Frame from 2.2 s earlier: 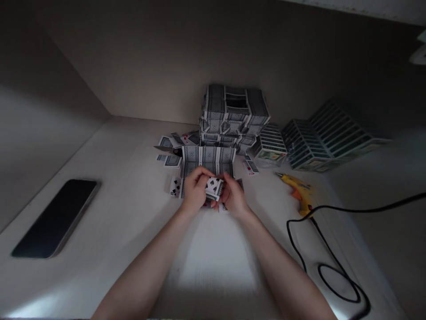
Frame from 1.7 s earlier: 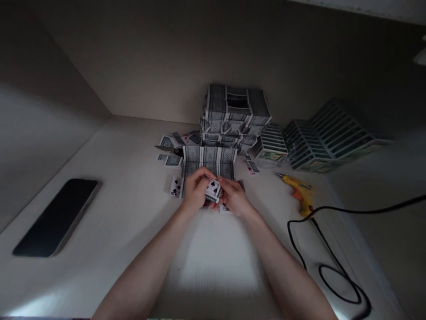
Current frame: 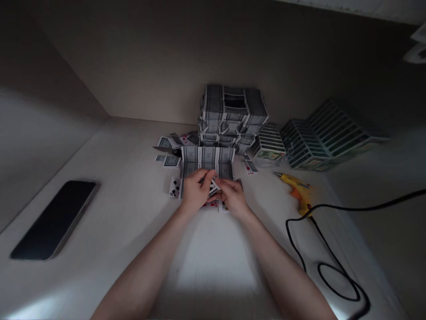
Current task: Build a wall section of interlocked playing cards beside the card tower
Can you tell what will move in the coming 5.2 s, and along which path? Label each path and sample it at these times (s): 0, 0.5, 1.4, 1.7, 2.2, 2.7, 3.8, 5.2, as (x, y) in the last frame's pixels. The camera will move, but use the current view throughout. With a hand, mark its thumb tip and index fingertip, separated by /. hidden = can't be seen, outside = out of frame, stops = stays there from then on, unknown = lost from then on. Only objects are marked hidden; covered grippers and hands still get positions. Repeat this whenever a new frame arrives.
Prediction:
folded spade playing card: (212, 186) (212, 186) (213, 186) (212, 186) (213, 185) (211, 184) (218, 180) (220, 179)
right hand: (217, 180)/(212, 187) (215, 180)/(211, 187) (215, 181)/(211, 187) (215, 181)/(212, 187) (216, 180)/(211, 184) (215, 180)/(211, 183) (225, 178)/(221, 175) (226, 177)/(224, 176)

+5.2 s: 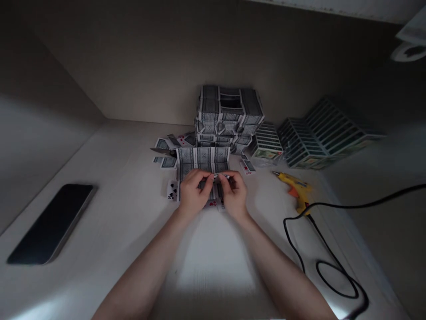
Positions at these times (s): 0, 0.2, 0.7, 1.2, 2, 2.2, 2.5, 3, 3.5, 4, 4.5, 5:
left hand: (212, 178)/(212, 180) (210, 178)/(210, 180) (207, 173)/(208, 172) (210, 176)/(213, 176) (207, 175)/(211, 176) (207, 174)/(209, 175) (206, 172)/(208, 174) (207, 171)/(207, 165) (208, 171)/(205, 170) (214, 181)/(215, 171) (208, 174)/(210, 170) (207, 173)/(208, 168)
right hand: (223, 177)/(222, 176) (219, 179)/(220, 172) (220, 179)/(218, 168) (220, 179)/(218, 178) (219, 184)/(212, 180) (219, 185)/(213, 179) (219, 186)/(212, 180) (215, 181)/(215, 173) (217, 179)/(217, 174) (218, 177)/(220, 178) (221, 177)/(221, 174) (216, 179)/(216, 174)

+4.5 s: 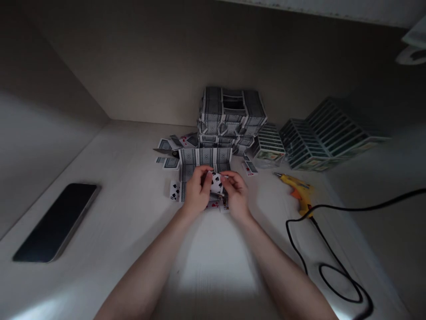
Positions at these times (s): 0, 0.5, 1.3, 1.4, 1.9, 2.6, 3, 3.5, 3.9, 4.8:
left hand: (211, 175)/(212, 170) (210, 173)/(210, 169) (219, 180)/(221, 178) (218, 180)/(222, 177) (212, 176)/(215, 175) (215, 178)/(213, 169) (211, 175)/(212, 170) (208, 175)/(209, 171) (208, 179)/(214, 166) (202, 173)/(201, 171)
right hand: (223, 178)/(223, 174) (218, 180)/(218, 174) (228, 181)/(224, 179) (228, 181)/(224, 179) (226, 180)/(223, 179) (224, 178)/(225, 173) (234, 174)/(225, 177) (218, 182)/(219, 178) (212, 185)/(213, 174) (231, 173)/(222, 179)

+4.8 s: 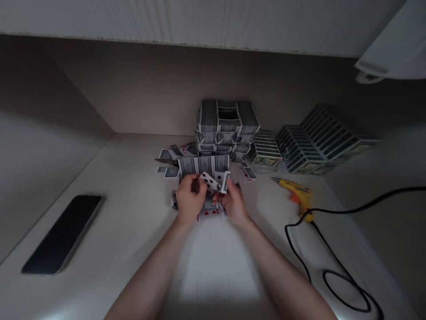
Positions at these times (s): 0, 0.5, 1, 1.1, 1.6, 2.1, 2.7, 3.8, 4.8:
folded spade playing card: (215, 182) (223, 179) (221, 181) (221, 181) (218, 184) (216, 186) (217, 187) (219, 187) (218, 182)
left hand: (201, 181)/(200, 179) (211, 185)/(207, 181) (218, 197)/(215, 197) (220, 199)/(216, 199) (212, 198)/(211, 199) (213, 199)/(211, 200) (212, 198)/(212, 200) (224, 201)/(217, 202) (214, 190)/(207, 188)
right hand: (228, 180)/(220, 186) (237, 177)/(227, 176) (221, 183)/(221, 176) (221, 183)/(222, 175) (221, 183)/(218, 182) (217, 185)/(216, 182) (218, 186)/(216, 183) (218, 187)/(220, 182) (215, 193)/(224, 169)

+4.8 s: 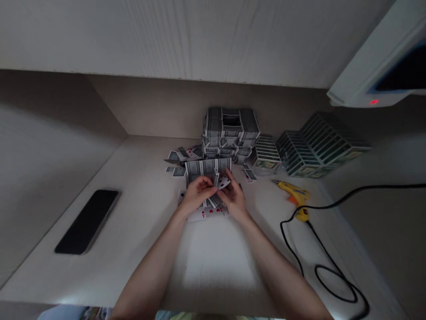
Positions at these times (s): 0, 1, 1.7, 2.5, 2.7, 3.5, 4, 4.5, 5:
folded spade playing card: (222, 181) (217, 182) (218, 185) (218, 183) (217, 183) (218, 189) (219, 190) (219, 180) (213, 195)
left hand: (217, 189)/(211, 187) (214, 192)/(215, 175) (217, 193)/(219, 177) (217, 190)/(218, 175) (215, 190)/(218, 175) (219, 186)/(217, 188) (218, 185)/(213, 195) (206, 182)/(208, 178) (175, 172)/(173, 166)
right hand: (219, 191)/(227, 170) (226, 182)/(224, 180) (224, 185)/(227, 184) (222, 187)/(225, 183) (222, 188)/(224, 185) (224, 183)/(222, 187) (225, 184)/(221, 186) (223, 183)/(228, 173) (224, 184)/(221, 180)

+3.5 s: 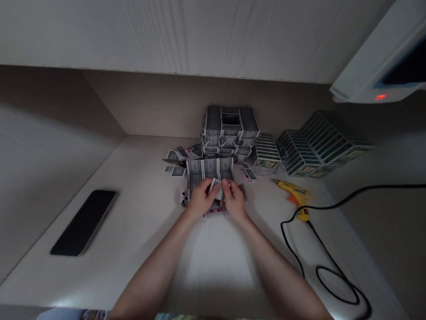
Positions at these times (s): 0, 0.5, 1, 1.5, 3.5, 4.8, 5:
folded spade playing card: (217, 188) (218, 190) (219, 180) (213, 195) (220, 213) stops
wall panel of interlocked playing cards: (210, 184) (210, 184) (210, 184) (210, 184) (219, 202) (222, 210) (222, 210)
green-backed playing card: hidden hidden hidden hidden (271, 153) (221, 206) (221, 207)
left hand: (218, 185)/(217, 188) (218, 185)/(212, 195) (205, 181)/(207, 177) (173, 171)/(171, 166) (201, 181)/(202, 180) (213, 168)/(215, 169) (212, 170)/(213, 170)
right hand: (224, 183)/(221, 187) (224, 184)/(221, 186) (222, 183)/(228, 173) (223, 184)/(220, 180) (270, 150)/(269, 157) (219, 203)/(224, 208) (219, 203)/(224, 208)

